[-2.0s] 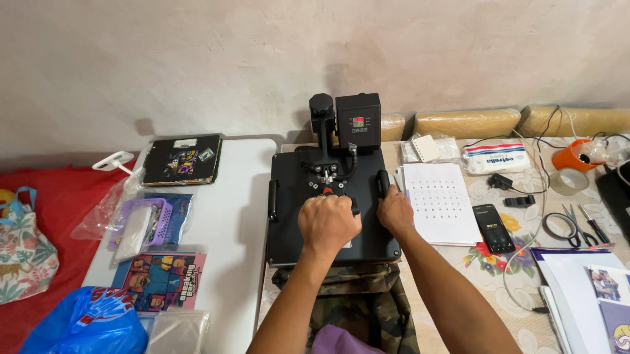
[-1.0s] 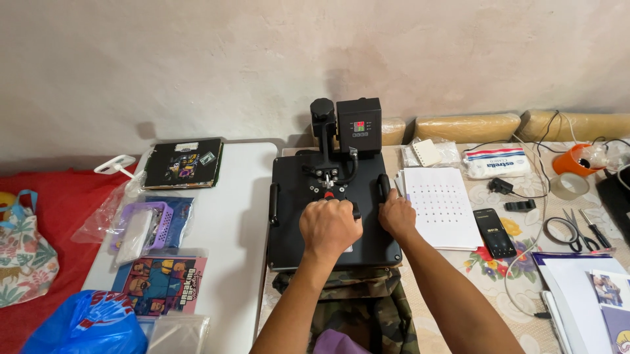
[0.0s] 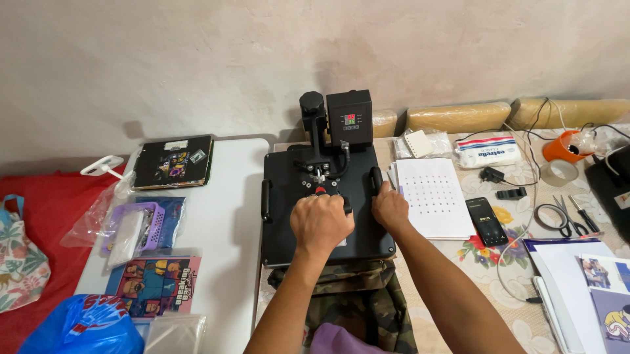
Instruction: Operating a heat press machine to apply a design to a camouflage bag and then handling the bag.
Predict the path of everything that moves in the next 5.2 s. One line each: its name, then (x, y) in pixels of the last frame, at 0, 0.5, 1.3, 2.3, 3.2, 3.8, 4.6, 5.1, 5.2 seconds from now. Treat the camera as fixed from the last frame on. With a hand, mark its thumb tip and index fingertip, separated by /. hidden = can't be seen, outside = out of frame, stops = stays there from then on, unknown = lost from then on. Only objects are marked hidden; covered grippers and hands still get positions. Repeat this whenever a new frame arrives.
right hand: (373, 198)/(387, 189) (373, 198)/(386, 189) (372, 197)/(384, 192) (370, 182)/(382, 169) (367, 183)/(380, 166) stops

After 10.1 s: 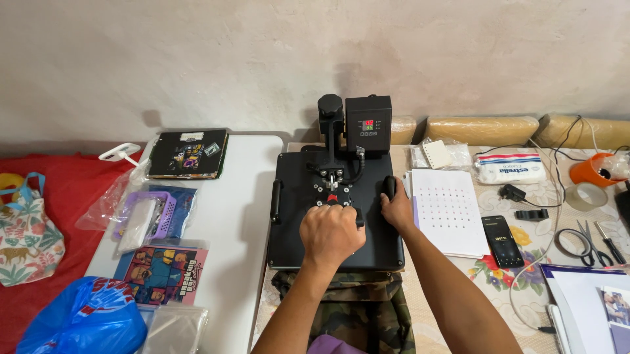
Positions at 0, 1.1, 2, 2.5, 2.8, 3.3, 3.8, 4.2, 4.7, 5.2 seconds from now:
left hand: (347, 227)/(347, 230) (346, 226)/(346, 230) (346, 226)/(347, 230) (347, 225)/(347, 230) (347, 226)/(346, 230) (349, 194)/(344, 198) (348, 126)/(338, 128) (345, 109)/(335, 114) (345, 110)/(337, 111) (278, 185)/(263, 178)
right hand: (384, 192)/(397, 177) (385, 192)/(397, 178) (385, 192)/(397, 177) (385, 191)/(397, 177) (386, 192)/(398, 177) (383, 194)/(395, 181) (381, 198)/(394, 187) (382, 195)/(395, 184) (382, 197)/(394, 185) (388, 219)/(400, 201)

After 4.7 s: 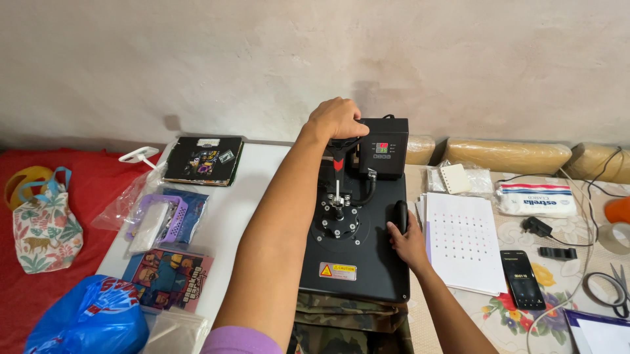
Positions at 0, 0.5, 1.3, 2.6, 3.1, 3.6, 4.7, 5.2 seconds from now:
black heat press with red lever: (342, 217) (337, 216) (311, 217) (285, 178) (286, 166) (285, 159) stops
left hand: (355, 133)/(346, 134) (283, 203)/(269, 194) (323, 312)/(308, 292) (269, 236)/(274, 218) (251, 207)/(256, 201) (249, 199)/(250, 196) (272, 273)/(272, 273) (266, 254)/(265, 254)
right hand: (389, 223)/(404, 210) (393, 247)/(408, 229) (345, 272)/(367, 241) (404, 285)/(406, 278) (412, 299)/(413, 294) (408, 300)/(409, 295) (401, 289)/(398, 292) (413, 266)/(414, 270)

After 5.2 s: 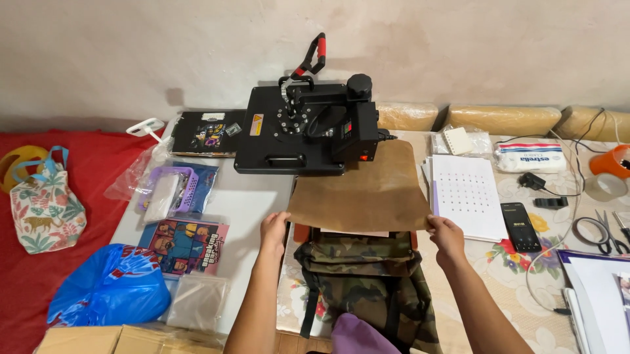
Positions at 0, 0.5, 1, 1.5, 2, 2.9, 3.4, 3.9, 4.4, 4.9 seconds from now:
brown Teflon sheet: (360, 191) (362, 196) (396, 240) (516, 327) (501, 324) (511, 314) stops
camouflage backpack with taped transfer paper: (358, 262) (358, 262) (358, 262) (358, 262) (358, 262) (358, 262) (360, 254) stops
left hand: (289, 213)/(288, 214) (283, 216)/(282, 220) (318, 284)/(318, 291) outside outside (316, 312)/(315, 315) (316, 226)/(302, 225) (322, 219)/(308, 224) (312, 219)/(309, 229) (307, 221)/(309, 226)
right hand: (430, 216)/(430, 220) (438, 220)/(439, 222) (503, 268)/(502, 270) outside outside (470, 306)/(473, 302) (404, 233)/(418, 226) (401, 223)/(411, 224) (403, 223)/(406, 229) (409, 224)/(409, 231)

